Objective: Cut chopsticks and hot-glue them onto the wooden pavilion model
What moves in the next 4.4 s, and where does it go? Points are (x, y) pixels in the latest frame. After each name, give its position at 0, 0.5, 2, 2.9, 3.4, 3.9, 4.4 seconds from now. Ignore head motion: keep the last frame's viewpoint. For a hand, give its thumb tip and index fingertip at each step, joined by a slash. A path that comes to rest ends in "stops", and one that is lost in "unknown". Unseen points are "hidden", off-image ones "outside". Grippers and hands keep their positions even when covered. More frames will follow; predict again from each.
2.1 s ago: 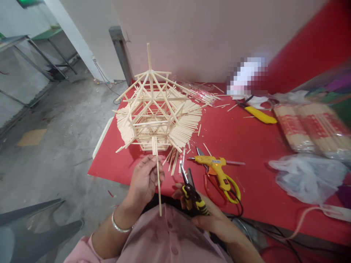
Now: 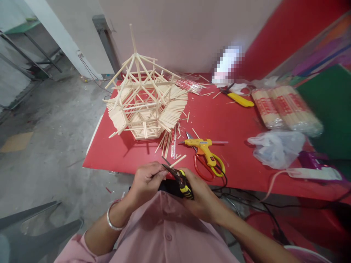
yellow and black pliers: (183, 183) (183, 183) (187, 180) (185, 173) stops
wooden chopstick: (167, 169) (162, 165) (152, 151) (147, 144) (149, 145) (154, 158) (151, 146)
left hand: (165, 170)/(166, 182) (161, 165)/(166, 168) (159, 151)/(159, 151) (147, 148)/(149, 145) (143, 150)/(145, 149) (155, 154)/(157, 156) (154, 142)/(155, 145)
right hand: (176, 192)/(173, 176) (189, 201)/(173, 180) (197, 203)/(174, 187) (185, 183)/(184, 162) (185, 185)/(182, 164) stops

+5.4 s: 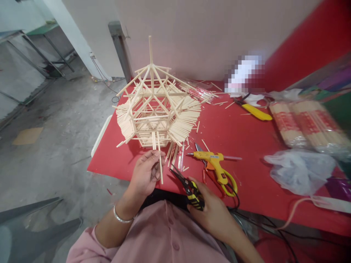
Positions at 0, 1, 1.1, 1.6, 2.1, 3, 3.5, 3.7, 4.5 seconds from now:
yellow and black pliers: (191, 191) (191, 192) (191, 192) (192, 192) (187, 193) (180, 193) (182, 193) (182, 194) (178, 194)
wooden chopstick: (160, 159) (159, 158) (159, 158) (159, 158) (166, 169) (167, 176) (163, 174) (163, 173) (163, 171)
left hand: (162, 152)/(162, 155) (160, 151)/(162, 155) (160, 152)/(162, 155) (160, 151)/(161, 155) (166, 174)/(168, 179) (163, 179)/(160, 191) (163, 176)/(164, 182) (162, 175)/(163, 183) (161, 173)/(161, 181)
right hand: (193, 202)/(186, 178) (193, 203)/(186, 178) (193, 203)/(187, 178) (192, 203)/(187, 178) (187, 207)/(178, 180) (181, 210)/(170, 180) (185, 210)/(170, 185) (188, 215)/(170, 190) (183, 211)/(167, 186)

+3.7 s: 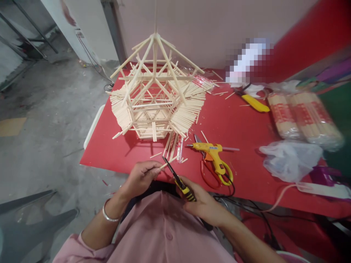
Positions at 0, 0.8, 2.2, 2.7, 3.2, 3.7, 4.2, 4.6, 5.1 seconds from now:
yellow and black pliers: (182, 186) (177, 185) (178, 187) (180, 185) (178, 184) (181, 189) (170, 172) (184, 181) (188, 188)
wooden chopstick: (163, 166) (162, 163) (168, 169) (162, 165) (167, 166) (162, 167) (143, 154) (152, 153) (162, 147)
left hand: (163, 168)/(163, 176) (160, 166)/(161, 173) (165, 172)/(168, 182) (161, 168)/(168, 173) (163, 171)/(162, 181) (161, 169)/(162, 178) (145, 152)/(147, 153) (153, 153)/(153, 159) (164, 146)/(162, 151)
right hand: (188, 206)/(170, 182) (182, 202)/(166, 178) (182, 198)/(171, 177) (183, 199)/(174, 174) (182, 198)/(172, 177) (185, 207)/(172, 188) (175, 183)/(161, 176) (192, 200)/(174, 182) (195, 209)/(174, 184)

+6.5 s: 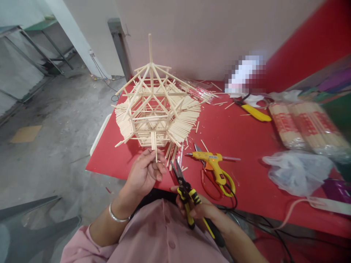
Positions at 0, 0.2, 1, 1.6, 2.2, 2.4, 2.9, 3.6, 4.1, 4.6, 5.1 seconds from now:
yellow and black pliers: (187, 193) (187, 193) (186, 191) (188, 195) (190, 204) (190, 205) (182, 200) (176, 196) (173, 193) (168, 195) (170, 191)
wooden chopstick: (156, 148) (157, 148) (156, 147) (160, 158) (164, 163) (167, 169) (174, 174) (174, 176) (173, 174) (169, 177) (171, 175)
left hand: (157, 151)/(159, 152) (157, 151)/(159, 152) (158, 151)/(160, 152) (162, 160)/(159, 164) (165, 169)/(162, 173) (167, 171)/(165, 176) (166, 178)/(166, 182) (163, 180)/(167, 190) (163, 180)/(164, 189) (163, 185)/(164, 191) (164, 181)/(166, 187)
right hand: (193, 215)/(174, 190) (192, 214)/(175, 190) (191, 213)/(174, 190) (193, 219)/(175, 191) (190, 224)/(178, 197) (187, 215)/(180, 184) (181, 205)/(178, 178) (181, 208)/(172, 182) (181, 209)/(171, 183) (178, 210)/(169, 184) (180, 208)/(170, 184)

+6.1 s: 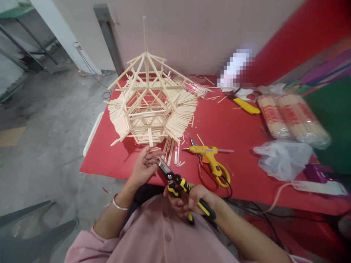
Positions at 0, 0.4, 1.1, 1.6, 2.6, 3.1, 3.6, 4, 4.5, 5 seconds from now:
yellow and black pliers: (177, 185) (235, 155) (253, 123) stops
yellow hot glue gun: (207, 153) (207, 153) (206, 153) (238, 132) (219, 132) (225, 133) stops
red and yellow handled scissors: (210, 169) (210, 169) (210, 169) (210, 169) (210, 169) (211, 163) (206, 188) (202, 190) (202, 192) (204, 194)
wooden chopstick: (155, 153) (158, 158) (173, 170) (171, 175) (175, 180) (174, 175) (172, 166) (169, 166) (167, 167) (169, 169)
left hand: (161, 163)/(156, 147) (161, 158)/(161, 157) (176, 166)/(175, 166) (175, 175)/(172, 173) (182, 177)/(178, 176) (177, 169)/(175, 169) (171, 169)/(176, 171) (166, 172)/(175, 175) (168, 173)/(176, 178) (168, 174)/(179, 178)
right hand: (188, 203)/(168, 194) (225, 163)/(228, 143) (207, 164)/(212, 161) (244, 138)/(243, 134) (225, 137)/(227, 135) (214, 176)/(211, 159) (189, 194)/(193, 171) (183, 199)/(185, 171) (184, 201)/(186, 176) (186, 201)/(188, 176)

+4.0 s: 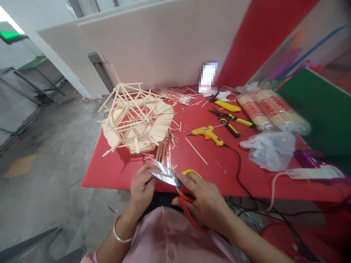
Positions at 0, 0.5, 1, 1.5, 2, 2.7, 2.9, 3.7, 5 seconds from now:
red and yellow handled scissors: (179, 183) (178, 185) (182, 187) (183, 187) (182, 188) (184, 188) (184, 187) (195, 166) (190, 170)
wooden chopstick: (156, 169) (154, 170) (157, 172) (158, 173) (159, 176) hidden hidden (154, 170) (146, 160)
left hand: (154, 174)/(162, 176) (155, 175)/(162, 179) (156, 176)/(166, 178) (159, 177)/(166, 182) (163, 179)/(165, 185) (165, 183)/(164, 193) (166, 183)/(163, 193) (153, 165)/(151, 167) (148, 162)/(149, 162)
right hand: (172, 199)/(173, 172) (173, 200)/(173, 177) (176, 201)/(176, 177) (178, 201)/(177, 178) (179, 203)/(178, 180) (181, 203)/(178, 182) (181, 203)/(178, 182) (201, 174)/(201, 163) unknown

